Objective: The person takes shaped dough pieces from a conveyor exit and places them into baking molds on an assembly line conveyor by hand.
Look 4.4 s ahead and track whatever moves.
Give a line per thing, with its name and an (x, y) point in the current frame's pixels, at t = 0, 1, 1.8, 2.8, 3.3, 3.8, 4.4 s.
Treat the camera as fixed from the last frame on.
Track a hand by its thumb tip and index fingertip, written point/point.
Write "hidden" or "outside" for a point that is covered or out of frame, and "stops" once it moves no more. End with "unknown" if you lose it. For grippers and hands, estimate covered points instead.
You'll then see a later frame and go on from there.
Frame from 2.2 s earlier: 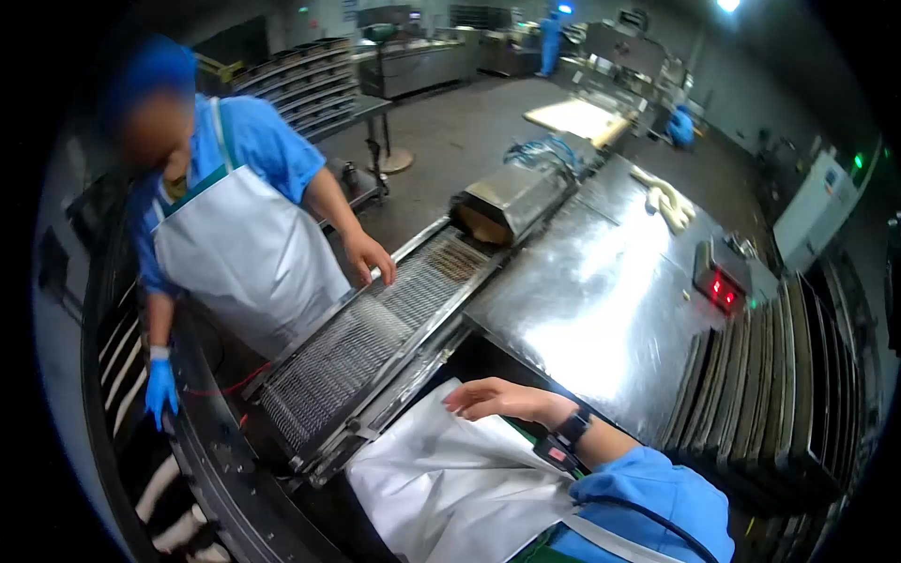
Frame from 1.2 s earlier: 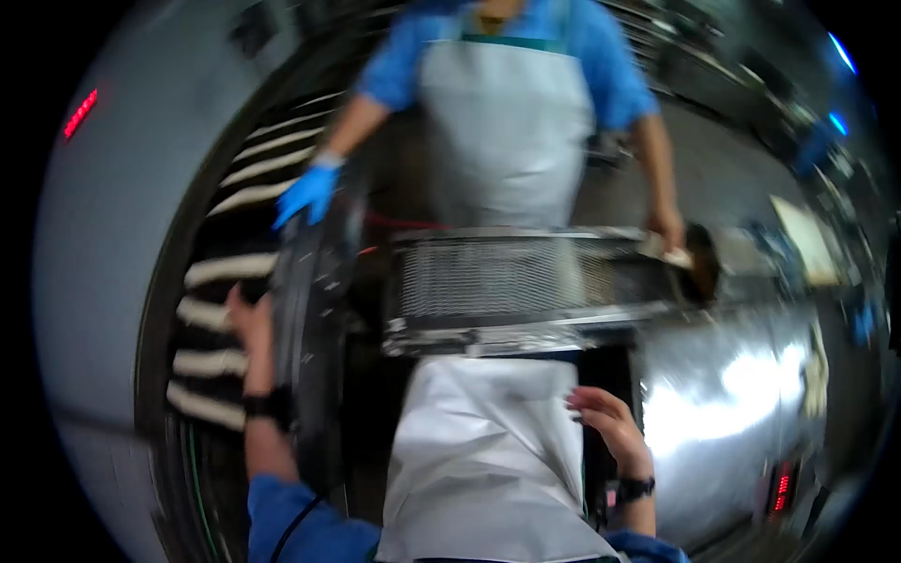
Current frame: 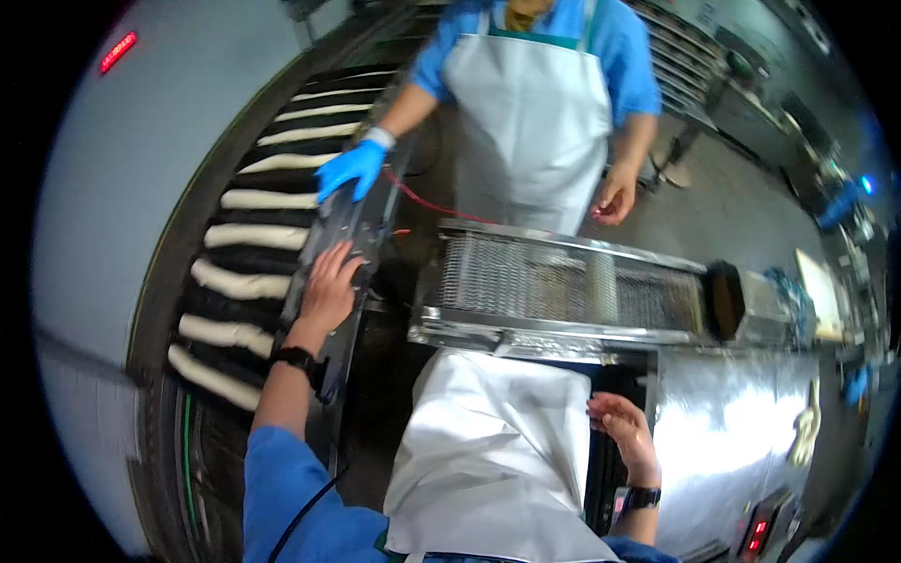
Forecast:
long pale dough log: hidden (710, 308) (697, 294) (717, 380) (709, 446) (722, 392) (762, 425)
right hand: (605, 418)/(599, 398) (686, 324)/(710, 320) (671, 304)/(676, 289) (719, 447)/(717, 435) (711, 429)/(738, 427) (698, 409)/(714, 385) (673, 360)/(696, 349)

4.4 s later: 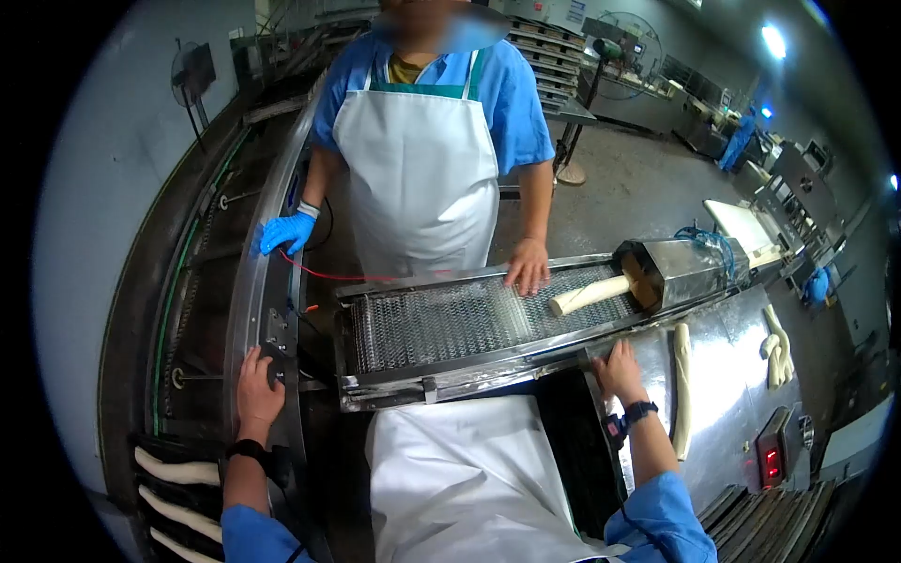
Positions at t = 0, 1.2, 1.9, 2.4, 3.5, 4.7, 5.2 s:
long pale dough log: (683, 391) (683, 391) (683, 391) (683, 391) (683, 391) (683, 391) (729, 409)
long pale dough log: (591, 293) (587, 320) (688, 389) (679, 398) (689, 402) (689, 402) (724, 417)
left hand: (275, 386)/(268, 362) (293, 360)/(291, 339) (292, 359)/(291, 337) (297, 359)/(295, 337) (294, 355)/(293, 335) (334, 369)/(331, 348) (388, 435)/(382, 411)
right hand: (597, 358)/(619, 339) (556, 341)/(563, 320) (670, 413)/(696, 396) (676, 404)/(685, 397) (679, 453)/(687, 449) (675, 447)/(699, 429) (701, 450)/(712, 438)

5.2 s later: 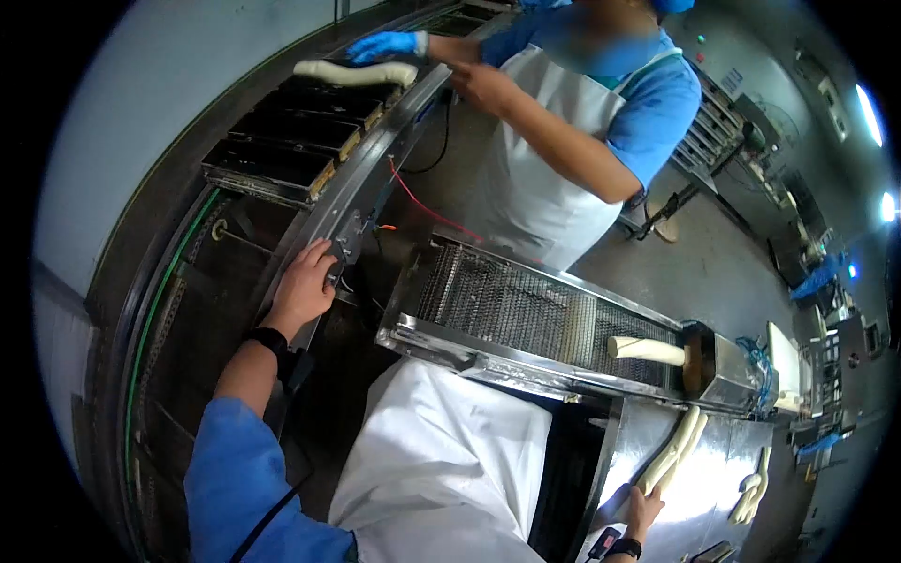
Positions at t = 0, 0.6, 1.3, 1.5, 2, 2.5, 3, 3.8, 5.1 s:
long pale dough log: (683, 452) (512, 188) (245, 127) (245, 127) (245, 127) (245, 127) (245, 127) (205, 148) (225, 126)
long pale dough log: (670, 449) (537, 255) (255, 159) (255, 159) (248, 199) (222, 214) (209, 208) (190, 212) (190, 212)
long pale dough log: hidden hidden (665, 300) (665, 300) (665, 300) (665, 300) (638, 293) (544, 154) (253, 108)
left hand: (323, 286)/(329, 263) (312, 258)/(318, 236) (336, 205)/(344, 186) (332, 212)/(348, 188) (251, 194)/(245, 195) (218, 196)/(199, 190) (244, 194)/(219, 192) (241, 165)/(235, 185) (282, 150)/(261, 141)
right hand: (635, 492)/(654, 486) (670, 239)/(623, 245) (561, 264)/(549, 255) (619, 335)/(605, 331) (589, 343)/(580, 335) (585, 348)/(577, 345) (586, 289)/(596, 267) (564, 113)/(563, 115) (536, 277)/(529, 260)

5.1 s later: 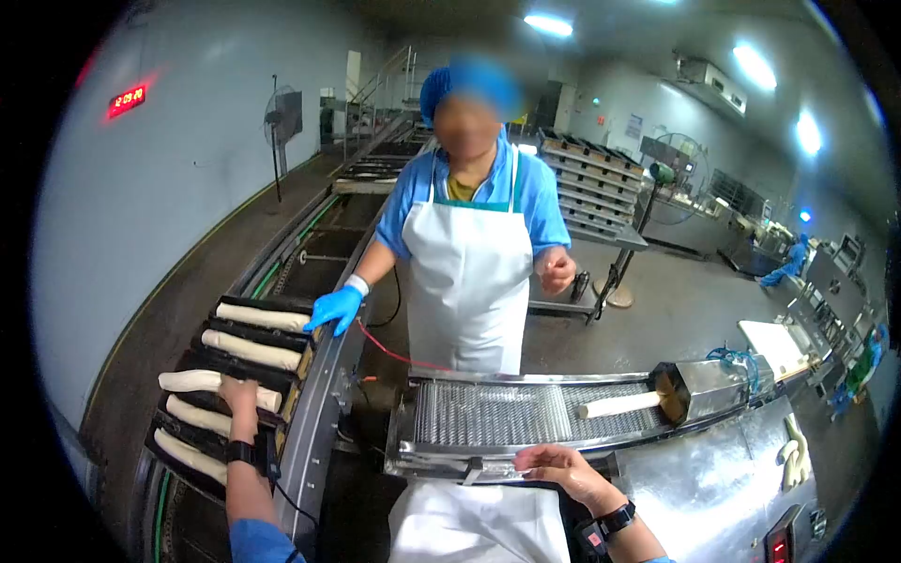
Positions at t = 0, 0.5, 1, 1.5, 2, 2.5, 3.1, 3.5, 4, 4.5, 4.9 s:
long pale dough log: (218, 384) (229, 393) (264, 456) (264, 456) (264, 456) (264, 456) hidden hidden hidden hidden hidden
long pale dough log: (621, 404) (621, 404) (572, 409) (615, 436) (674, 500) (673, 491) (682, 478) stops
long pale dough log: hidden hidden (625, 403) (625, 403) (625, 403) (625, 403) (595, 394) (613, 440) (680, 490) (673, 486) (675, 485)
left hand: (247, 380)/(221, 370) (255, 393)/(238, 388) (261, 431)/(227, 408) (331, 444)/(338, 420) (331, 439)/(331, 419) (327, 440)/(327, 420) (326, 437)/(326, 418) (321, 438)/(323, 420) (320, 437)/(322, 419) (327, 440)/(329, 422) (327, 437)/(329, 421)
right hand: (534, 473)/(521, 457) (539, 445)/(533, 430) (535, 427)/(534, 409) (653, 441)/(653, 438) (665, 515)/(688, 492) (665, 478)/(674, 478) (545, 419)/(543, 408) (649, 473)/(665, 462) (663, 492)/(698, 479) (659, 476)/(682, 475) (665, 469)/(683, 477)

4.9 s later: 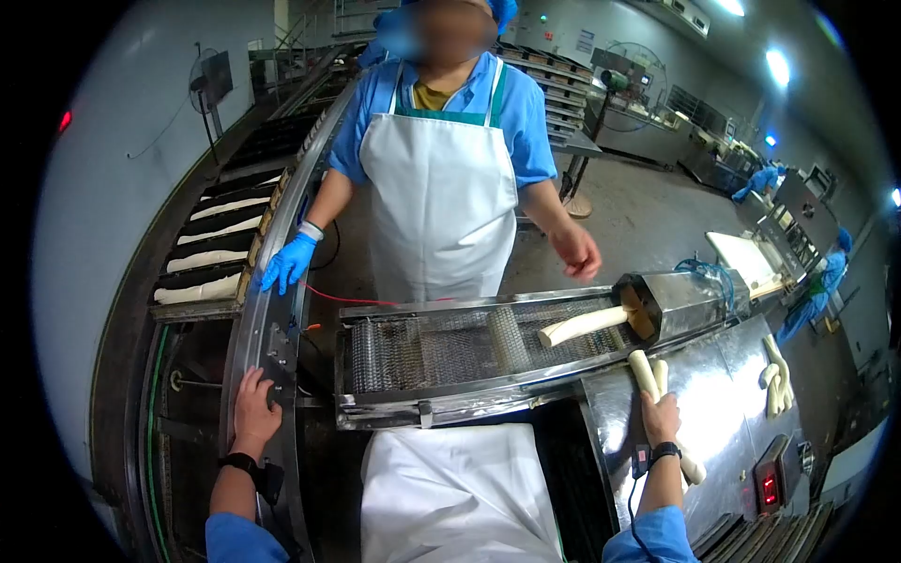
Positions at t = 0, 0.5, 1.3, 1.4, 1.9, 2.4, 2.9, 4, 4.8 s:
long pale dough log: (667, 419) (667, 419) (667, 419) (667, 419) (667, 419) (653, 418) (643, 421) (197, 300) (197, 300)
long pale dough log: (657, 415) (661, 420) (662, 404) (662, 404) (662, 404) (657, 404) (641, 410) (184, 333) (184, 333)
black five-slot baking mold: hidden hidden (186, 268) (186, 268) (186, 268) (186, 268) (186, 268) (186, 268) (210, 287)
left hand: (270, 406)/(268, 387) (267, 404)/(265, 387) (268, 406)/(267, 387) (271, 406)/(269, 387) (271, 406)/(271, 388) (273, 403)/(272, 385) (274, 402)/(274, 383) (288, 340)/(288, 326) (247, 317)/(240, 328)
right hand: (644, 395)/(664, 403) (657, 440)/(686, 424) (650, 462)/(678, 438) (649, 460)/(677, 436) (647, 456)/(673, 443) (644, 454)/(669, 443) (636, 433)/(635, 427) (480, 377)/(462, 360) (515, 375)/(507, 364)

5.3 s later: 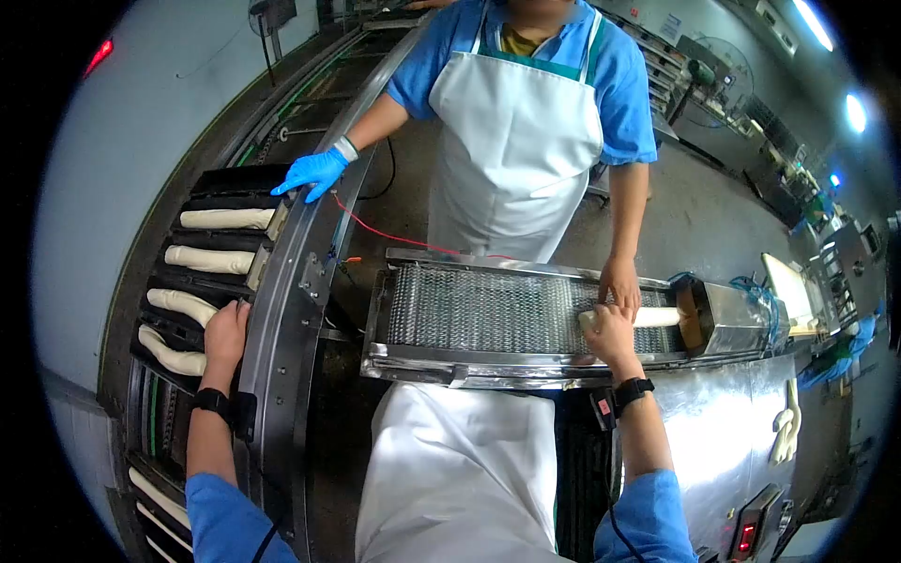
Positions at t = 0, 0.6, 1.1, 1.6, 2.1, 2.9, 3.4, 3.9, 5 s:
long pale dough log: hidden hidden (662, 326) (662, 326) (662, 326) (554, 261) (654, 412) (684, 443) (684, 443)
long pale dough log: hidden hidden hidden hidden hidden hidden hidden (651, 313) (626, 324)
black five-slot baking mold: (208, 267) (230, 250) (227, 249) (200, 248) (198, 260) (152, 388) (152, 388) (152, 388) hidden
left hand: (245, 305)/(236, 312) (249, 285)/(243, 285) (239, 282)/(239, 284) (256, 280)/(250, 298) (233, 310)/(227, 320) (224, 289)/(206, 278) (284, 350)/(284, 325) (282, 323)/(279, 303) (276, 328)/(275, 307)
right hand: (592, 334)/(598, 306) (609, 381)/(640, 349) (622, 376)/(657, 365) (631, 372)/(661, 368) (618, 358)/(628, 345) (522, 268)/(524, 259) (663, 451)/(667, 448) (610, 406)/(645, 396) (579, 337)/(581, 323)

